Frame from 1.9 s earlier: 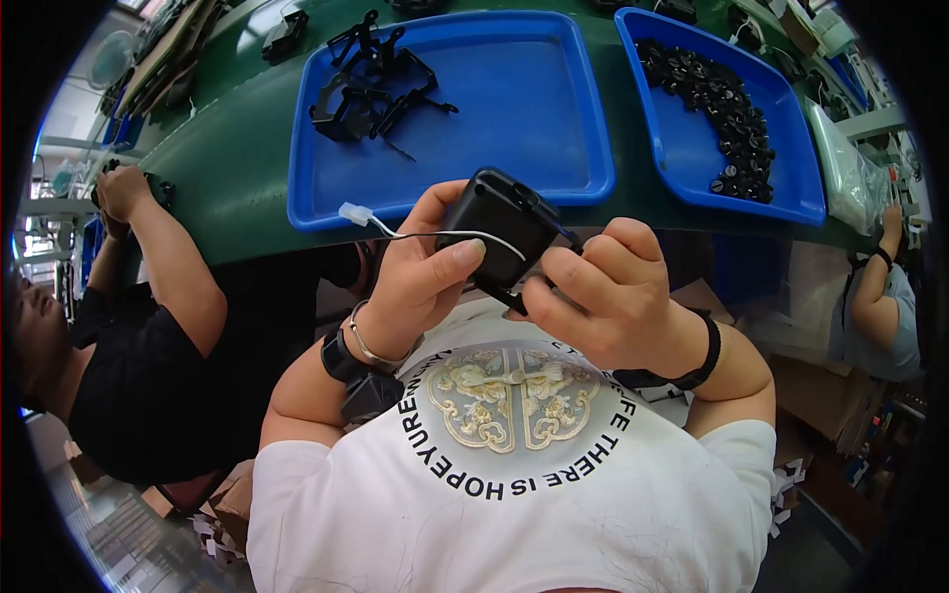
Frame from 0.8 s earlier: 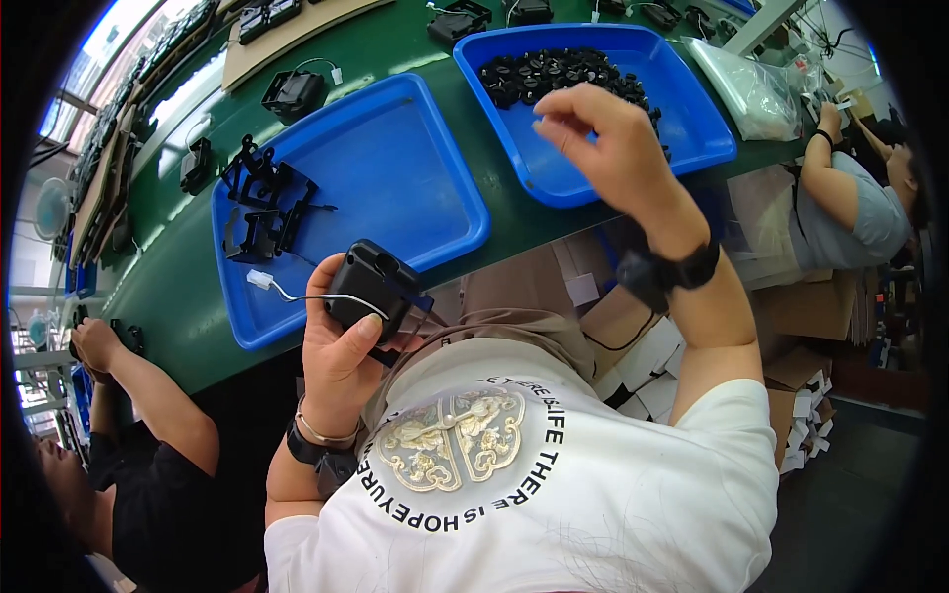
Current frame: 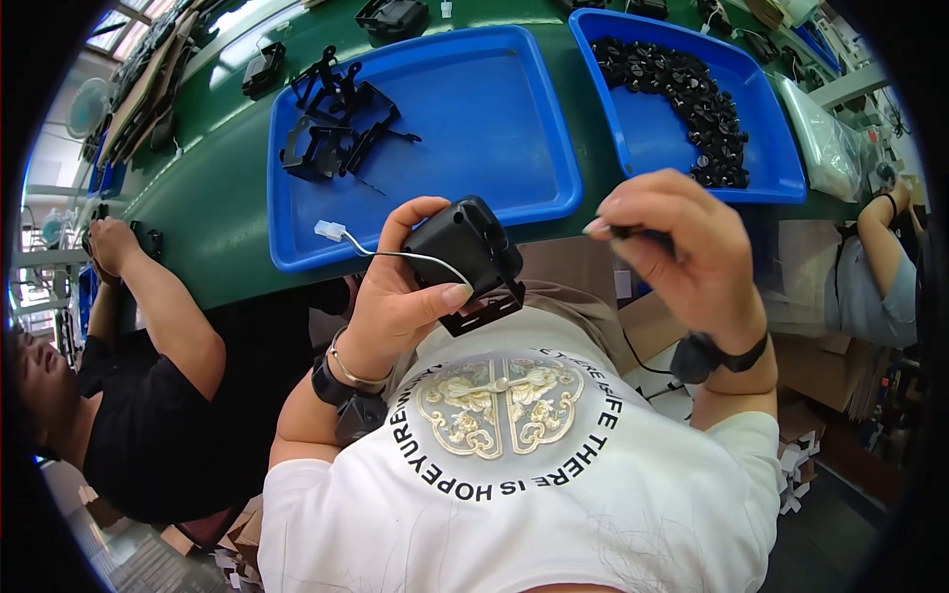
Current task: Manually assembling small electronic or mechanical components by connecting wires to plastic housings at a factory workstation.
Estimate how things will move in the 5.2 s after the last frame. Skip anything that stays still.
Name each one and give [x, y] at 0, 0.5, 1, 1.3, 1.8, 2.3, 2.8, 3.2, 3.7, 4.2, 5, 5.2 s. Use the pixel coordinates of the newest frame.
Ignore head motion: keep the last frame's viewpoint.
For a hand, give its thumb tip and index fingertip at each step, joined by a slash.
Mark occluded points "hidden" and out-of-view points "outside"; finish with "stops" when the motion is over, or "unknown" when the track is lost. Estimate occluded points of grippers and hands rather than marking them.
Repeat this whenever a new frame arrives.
black plastic housing with white wire: [461, 249] [466, 265] [473, 268] [472, 261] [476, 258] [469, 249] [469, 252] [460, 240] [466, 239] [450, 226] [420, 200] [422, 201]
black U-shaped metal bracket: [483, 311] [492, 324] [496, 326] [497, 314] [494, 313] [489, 305] [491, 305] [485, 293] [492, 292] [485, 276] [463, 240] [467, 241]
black thumb screw knob: [618, 231] [525, 259] [532, 265] [529, 256] [532, 256] [524, 243] [525, 251] [521, 234] [522, 232] [508, 219] [469, 186] [472, 186]
left hand: [468, 295]/[445, 200] [477, 314]/[452, 211] [488, 319]/[470, 214] [495, 309]/[468, 205] [501, 294]/[467, 215] [493, 281]/[459, 209] [495, 279]/[459, 207] [493, 272]/[454, 200] [493, 268]/[455, 199] [483, 258]/[437, 190] [447, 222]/[391, 173] [450, 228]/[394, 180]
right hand: [622, 224]/[610, 197] [531, 274]/[528, 243] [534, 278]/[534, 249] [525, 269]/[535, 242] [525, 255]/[541, 259] [525, 255]/[526, 231] [528, 251]/[535, 231] [522, 244]/[528, 225] [521, 224]/[531, 222] [545, 229]/[508, 195] [530, 262]/[500, 165] [530, 292]/[476, 207]

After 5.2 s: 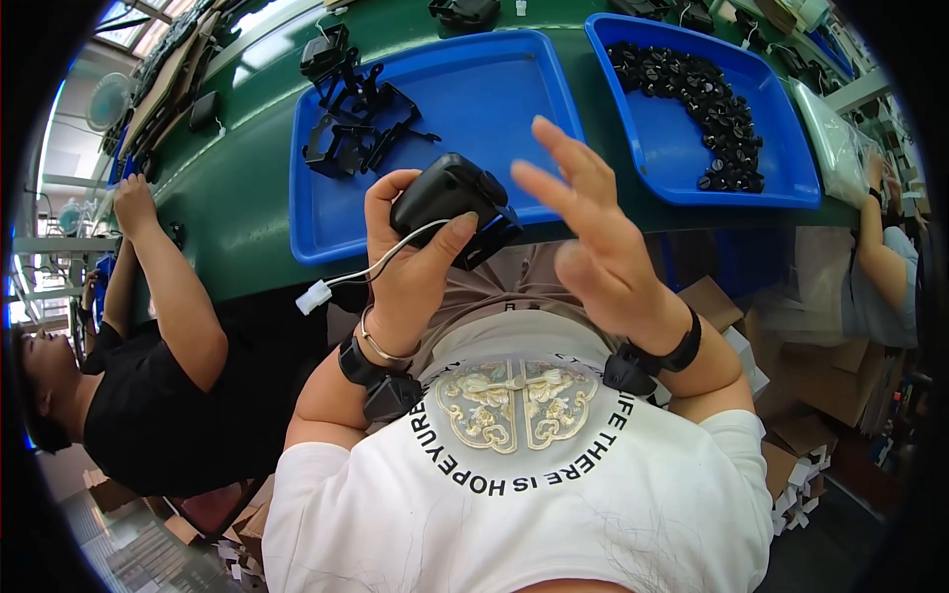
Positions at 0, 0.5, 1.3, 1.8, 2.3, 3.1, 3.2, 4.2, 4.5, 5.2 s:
black plastic housing with white wire: [446, 202] [449, 200] [442, 196] [452, 191] [452, 194] [476, 218] [482, 225] [485, 287] [475, 293] [472, 238]
black U-shaped metal bracket: [489, 240] [490, 240] [485, 237] [494, 231] [495, 233] [498, 283] [502, 289] [506, 306] [501, 309] [485, 186]
black thumb screw knob: [494, 188] [494, 188] [493, 181] [500, 181] [499, 180] [527, 213] [530, 217] hidden hidden hidden
black thumb screw knob: hidden hidden hidden hidden hidden hidden hidden hidden [688, 117] [562, 258]
left hand: [473, 227]/[419, 181] [467, 217]/[415, 172] [473, 220]/[417, 175] [478, 214]/[422, 168] [478, 216]/[420, 173] [495, 229]/[452, 181] [509, 245]/[467, 190] [483, 298]/[495, 231] [473, 285]/[488, 234] [458, 228]/[460, 204]
right hand: [547, 290]/[498, 209] [543, 236]/[517, 168] [540, 265]/[506, 190] [542, 239]/[520, 164] [526, 252]/[497, 180] [543, 221]/[524, 173] [533, 228]/[515, 182] [709, 135]/[711, 128] [698, 128]/[698, 126] [566, 278]/[563, 249]

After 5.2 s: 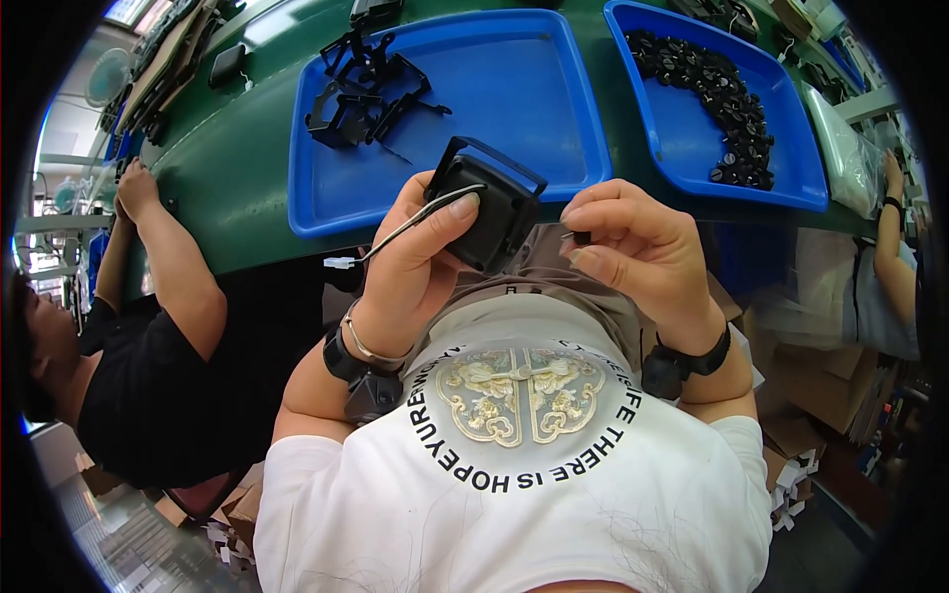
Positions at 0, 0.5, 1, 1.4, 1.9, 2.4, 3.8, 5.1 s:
black plastic housing with white wire: [482, 212] [496, 225] [497, 233] [491, 221] [492, 213] [488, 209] [497, 213] [454, 180]
black U-shaped metal bracket: [498, 157] [488, 166] [486, 185] [473, 181] [477, 178] [469, 179] [458, 206] [409, 175]
black thumb screw knob: [580, 237] [551, 229] [554, 232] [551, 223] [552, 214] [548, 212] [551, 206] [497, 160]
left hand: [468, 200]/[470, 177] [487, 212]/[483, 181] [502, 238]/[489, 182] [504, 232]/[471, 172] [504, 228]/[467, 168] [504, 226]/[475, 165] [512, 241]/[484, 187] [470, 197]/[431, 162]
right hand: [583, 258]/[581, 228] [559, 240]/[556, 210] [554, 240]/[565, 230] [562, 226]/[569, 233] [556, 222]/[555, 211] [561, 217]/[561, 195] [581, 186]/[537, 184] [560, 261]/[509, 184]

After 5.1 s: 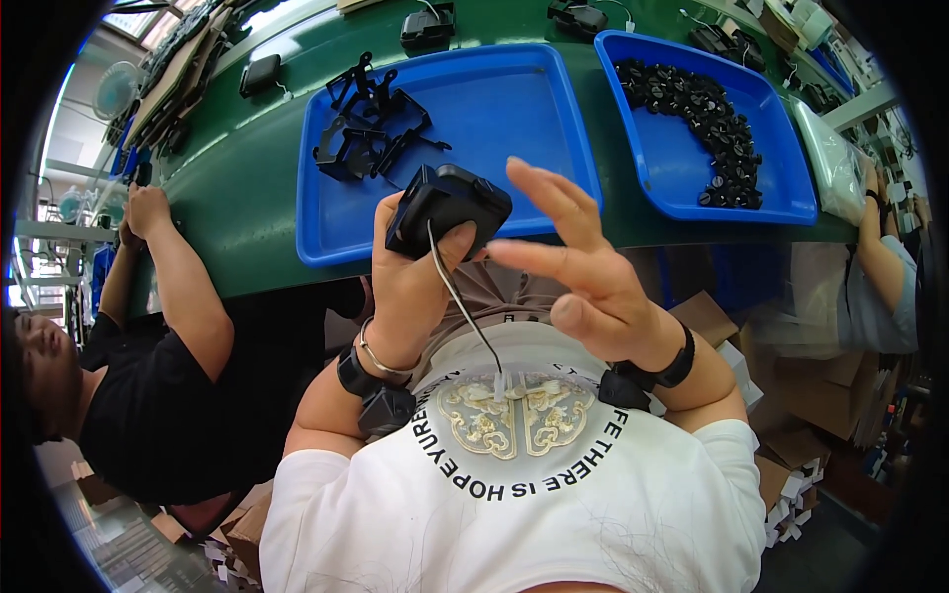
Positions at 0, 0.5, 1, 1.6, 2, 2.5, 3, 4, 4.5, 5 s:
black plastic housing with white wire: [452, 212] [464, 210] [466, 211] [469, 210] [470, 211] [471, 210] [479, 211] [524, 232] [527, 234] [520, 222]
black U-shaped metal bracket: [411, 208] [424, 205] [429, 206] [444, 207] [442, 211] [443, 209] [449, 207] [520, 179] [523, 179] [520, 171]
black thumb screw knob: [491, 193] [504, 191] [502, 189] [492, 184] [490, 186] [494, 187] [513, 194] [569, 220] [572, 219] [563, 198]
left hand: [467, 228]/[430, 195] [479, 229]/[440, 195] [482, 222]/[442, 193] [496, 228]/[454, 198] [496, 233]/[452, 197] [495, 234]/[455, 197] [497, 229]/[455, 196] [496, 244]/[490, 186] [467, 229]/[486, 190] [458, 200]/[483, 167]
right hand: [549, 286]/[502, 216] [548, 242]/[525, 175] [534, 289]/[496, 209] [523, 285]/[526, 186] [531, 300]/[520, 195] [537, 291]/[519, 195] [540, 284]/[528, 185] [561, 252]/[549, 186] [569, 239]/[554, 184] [565, 209]/[543, 168]

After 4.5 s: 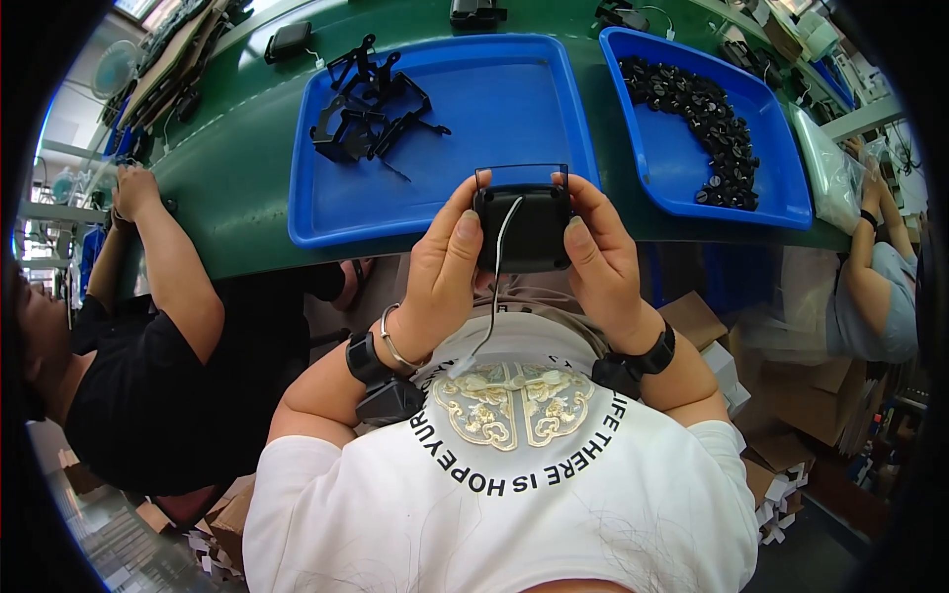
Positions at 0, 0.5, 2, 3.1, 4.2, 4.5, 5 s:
black plastic housing with white wire: [522, 227] [515, 211] [591, 4] stops
black U-shaped metal bracket: [522, 172] [519, 160] outside stops
black thumb screw knob: [572, 212] [564, 191] hidden hidden hidden hidden hidden
black plastic housing with white wire: hidden hidden outside outside [342, 235] [369, 273] [352, 281]
black U-shaped metal bracket: [397, 130] [397, 130] [397, 130] [397, 130] [397, 130] [389, 137] [473, 154]
left hand: [466, 216]/[487, 179] [459, 186]/[484, 156] [282, 219]/[269, 202] [310, 234]/[284, 199] [354, 249]/[367, 185] [363, 260]/[381, 227] [348, 265]/[369, 237]
right hand: [569, 231]/[555, 176] [565, 201]/[545, 160] outside outside [365, 275]/[321, 176] [396, 147]/[383, 129] [478, 157]/[480, 140]

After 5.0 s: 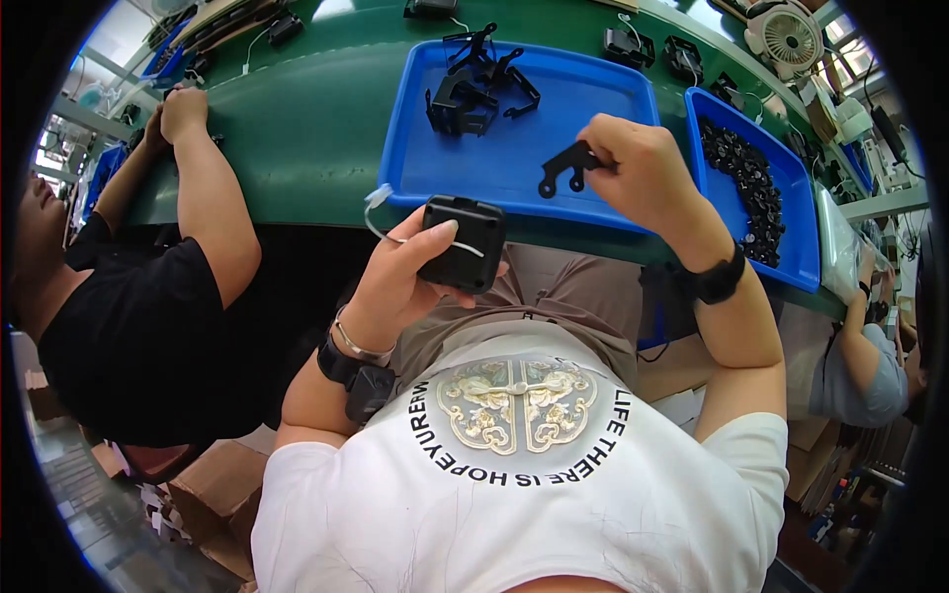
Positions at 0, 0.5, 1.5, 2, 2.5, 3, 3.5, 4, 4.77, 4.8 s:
black plastic housing with white wire: [461, 245] [531, 256] [563, 223] [535, 219] [545, 244] [540, 237] [533, 260] [530, 255] [531, 245] [533, 244]
black U-shaped metal bracket: [572, 162] [629, 279] [546, 292] [511, 277] [525, 303] [532, 304] [526, 327] [519, 320] [521, 308] [524, 305]
black thumb screw knob: hidden hidden hidden hidden hidden [692, 242] [584, 269] [592, 272] [576, 250] [578, 248]
left hand: [457, 228]/[474, 208] [529, 213]/[540, 222] [535, 225]/[534, 183] [526, 228]/[511, 178] [538, 259]/[531, 198] [536, 266]/[532, 197] [533, 299]/[530, 213] [525, 296]/[526, 209] [540, 271]/[526, 204] [543, 269]/[528, 203]
right hand: [585, 166]/[596, 152] [600, 334]/[636, 301] [561, 314]/[577, 300] [561, 308]/[571, 284] [730, 185]/[739, 179] [699, 249]/[699, 219] [592, 281]/[599, 255] [593, 285]/[603, 258] [577, 262]/[585, 242] [578, 261]/[586, 240]

